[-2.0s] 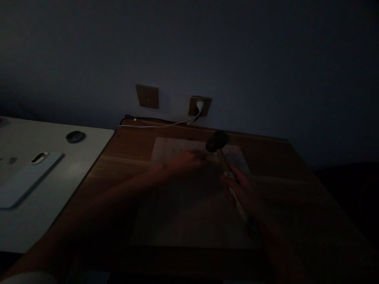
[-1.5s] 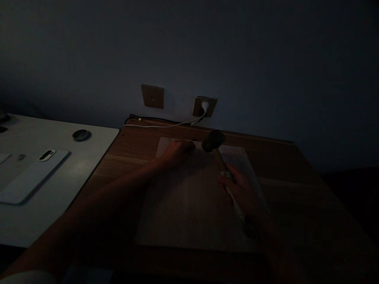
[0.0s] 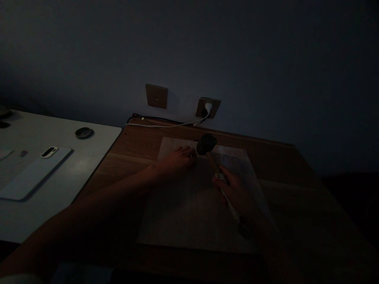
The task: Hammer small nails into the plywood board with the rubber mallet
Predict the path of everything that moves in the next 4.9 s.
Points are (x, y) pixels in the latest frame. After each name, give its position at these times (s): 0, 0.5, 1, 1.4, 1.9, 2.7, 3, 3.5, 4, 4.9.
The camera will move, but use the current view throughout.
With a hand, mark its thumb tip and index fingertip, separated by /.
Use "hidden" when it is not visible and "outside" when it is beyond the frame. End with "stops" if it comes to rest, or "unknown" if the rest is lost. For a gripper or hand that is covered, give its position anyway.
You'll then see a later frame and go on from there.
black rubber mallet with pale wooden handle: (220, 176) (221, 176) (218, 175) (213, 174) (211, 173) (212, 173) (212, 174) (209, 173) stops
left hand: (193, 165)/(193, 165) (182, 150)/(185, 153) (185, 150)/(191, 148) (185, 152)/(190, 150) (186, 153)/(190, 142) (173, 149)/(175, 150) (174, 152)/(176, 153) (177, 151)/(182, 150) (179, 151)/(184, 144) (178, 152)/(182, 141)
right hand: (210, 177)/(212, 177) (212, 177)/(212, 175) (209, 177)/(211, 176) (205, 175)/(205, 174) (202, 175)/(201, 172) (203, 174)/(203, 172) (203, 174)/(204, 173) (199, 175)/(201, 174) (196, 174)/(195, 170) (198, 174)/(197, 169)

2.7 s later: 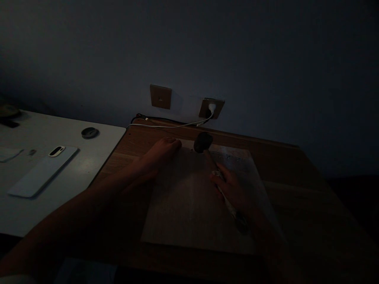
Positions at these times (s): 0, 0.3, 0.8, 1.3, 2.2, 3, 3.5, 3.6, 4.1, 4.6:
black rubber mallet with pale wooden handle: (216, 174) (216, 174) (213, 174) (209, 173) (211, 173) (228, 201) (224, 189) (224, 189) (224, 189) (310, 190)
plywood board: (208, 189) (208, 189) (208, 189) (208, 189) (208, 189) (208, 189) (208, 189) (208, 189) (213, 193) (285, 188)
left hand: (176, 149)/(179, 150) (178, 152)/(180, 153) (181, 151)/(186, 150) (183, 151)/(187, 144) (181, 152)/(186, 142) (182, 152)/(186, 142) (149, 193)/(165, 182) (143, 214)/(166, 199) (146, 204)/(163, 188) (242, 208)/(244, 190)
right hand: (207, 174)/(207, 172) (208, 174)/(208, 173) (203, 175)/(205, 174) (200, 174)/(199, 170) (203, 174)/(201, 169) (229, 193)/(226, 198) (247, 217)/(242, 210) (246, 228)/(241, 215) (255, 232)/(257, 215) (337, 221)/(329, 213)

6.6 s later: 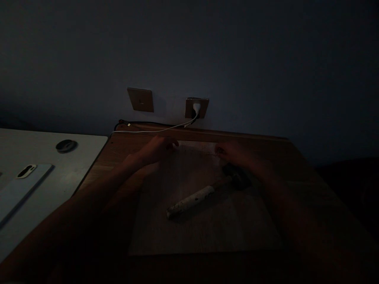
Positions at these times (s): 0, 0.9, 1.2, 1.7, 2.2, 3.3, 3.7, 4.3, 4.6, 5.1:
black rubber mallet with pale wooden handle: (212, 189) (212, 189) (212, 189) (212, 189) (212, 189) (212, 189) (212, 189) (204, 190) (168, 183) (138, 183)
plywood board: (200, 192) (200, 192) (200, 192) (200, 192) (200, 192) (200, 192) (200, 192) (193, 192) (159, 187) (134, 187)
bunch of small metal nails: hidden hidden hidden hidden hidden hidden (191, 173) (179, 173) (143, 168) (116, 166)
left hand: (171, 150)/(177, 148) (180, 139)/(178, 142) (184, 150)/(183, 150) (186, 149)/(185, 152) unknown
right hand: (220, 154)/(216, 155) (208, 151)/(202, 152) (202, 153)/(197, 153) (203, 146)/(198, 147) (183, 153)/(176, 152) (207, 145)/(205, 144) (250, 171)/(247, 167) (250, 195)/(250, 192) (219, 194)/(220, 189) (194, 198)/(194, 194)

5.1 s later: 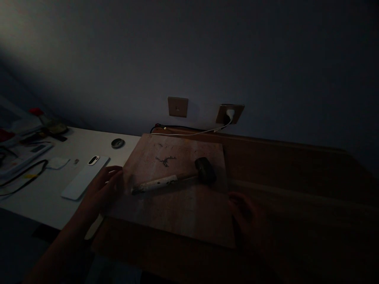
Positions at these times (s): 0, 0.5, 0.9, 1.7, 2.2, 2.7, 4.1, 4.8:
black rubber mallet with pale wooden handle: (176, 178) (231, 190) (249, 199) (285, 234) (295, 238) (325, 240) (305, 205) (301, 203)
plywood board: (173, 181) (221, 192) (241, 198) stops
bunch of small metal nails: (165, 161) (206, 166) (233, 175) (233, 175) (233, 175) hidden hidden hidden
left hand: (124, 173)/(122, 172) (168, 191)/(170, 184) (193, 209)/(197, 193) (227, 212)/(233, 208) (209, 173)/(210, 175) (257, 163)/(261, 164) (259, 166)/(269, 157) (247, 188)/(251, 181)
right hand: (229, 200)/(227, 197) (294, 208)/(291, 208) (328, 226)/(324, 232) (282, 222)/(266, 215) (285, 222)/(272, 222) (314, 223)/(300, 223) (293, 192)/(287, 184) (291, 191)/(286, 182)

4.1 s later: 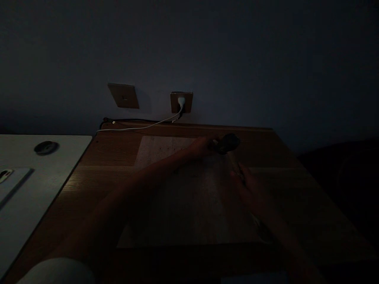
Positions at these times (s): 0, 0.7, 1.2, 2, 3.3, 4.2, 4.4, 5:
black rubber mallet with pale wooden handle: (241, 179) (239, 178) (240, 177) (238, 175) (231, 175) stops
left hand: (212, 152)/(220, 142) (200, 174)/(204, 167) (202, 159)/(205, 160) (203, 150)/(208, 149) (203, 150)/(211, 141) (178, 161)/(181, 164) (181, 159)/(186, 162) (197, 149)/(201, 147)
right hand: (232, 171)/(231, 163) (231, 170)/(231, 163) (231, 169)/(231, 161) (228, 167)/(226, 160) (221, 169)/(220, 161) stops

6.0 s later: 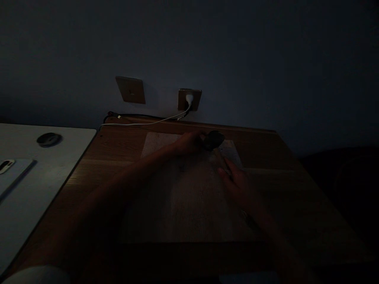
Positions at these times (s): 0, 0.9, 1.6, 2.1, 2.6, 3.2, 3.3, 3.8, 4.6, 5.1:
black rubber mallet with pale wooden handle: (229, 173) (228, 172) (229, 172) (225, 171) (224, 169) (222, 170) (222, 170) (222, 170) (222, 170) (217, 168)
left hand: (202, 149)/(207, 137) (181, 154)/(186, 156) (191, 147)/(197, 145) (193, 148)/(199, 142) (195, 149)/(200, 139) (193, 147)/(198, 136) (189, 147)/(192, 139) (179, 159)/(182, 160) (183, 147)/(190, 146) (185, 148)/(191, 139)
right hand: (219, 168)/(217, 159) (219, 167)/(219, 158) (220, 167)/(218, 159) (215, 166)/(213, 157) (214, 165)/(212, 157) (212, 166)/(212, 158) (212, 166)/(211, 158) (212, 166)/(211, 158) (211, 165)/(210, 157) (206, 164)/(207, 156)

